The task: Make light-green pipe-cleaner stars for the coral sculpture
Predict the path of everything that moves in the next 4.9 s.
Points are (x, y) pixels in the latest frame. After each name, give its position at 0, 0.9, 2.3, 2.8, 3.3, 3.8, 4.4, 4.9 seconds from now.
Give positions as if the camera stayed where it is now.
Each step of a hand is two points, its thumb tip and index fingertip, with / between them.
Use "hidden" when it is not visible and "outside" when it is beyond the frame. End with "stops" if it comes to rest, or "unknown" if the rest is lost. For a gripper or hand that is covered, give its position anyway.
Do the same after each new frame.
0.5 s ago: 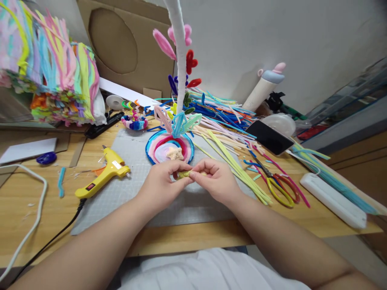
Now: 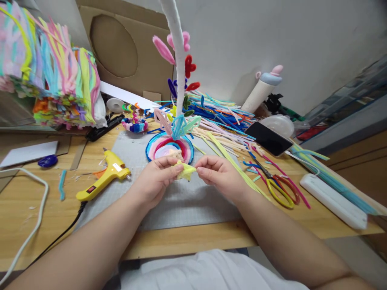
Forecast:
light-green pipe-cleaner star: (186, 171) (183, 194) (188, 174) (189, 169) (190, 168) (188, 168) (191, 169) (184, 176)
left hand: (187, 166)/(181, 166) (191, 192)/(188, 190) (187, 167)/(184, 166) (188, 165)/(185, 165) (189, 165)/(189, 166) (192, 174)/(186, 171) (198, 187)/(194, 177) (192, 177)/(189, 176)
right hand: (196, 170)/(196, 171) (192, 198)/(194, 201) (197, 173)/(189, 175) (196, 164)/(200, 171) (198, 162)/(202, 168) (197, 163)/(200, 167) (199, 163)/(205, 167) (189, 172)/(193, 177)

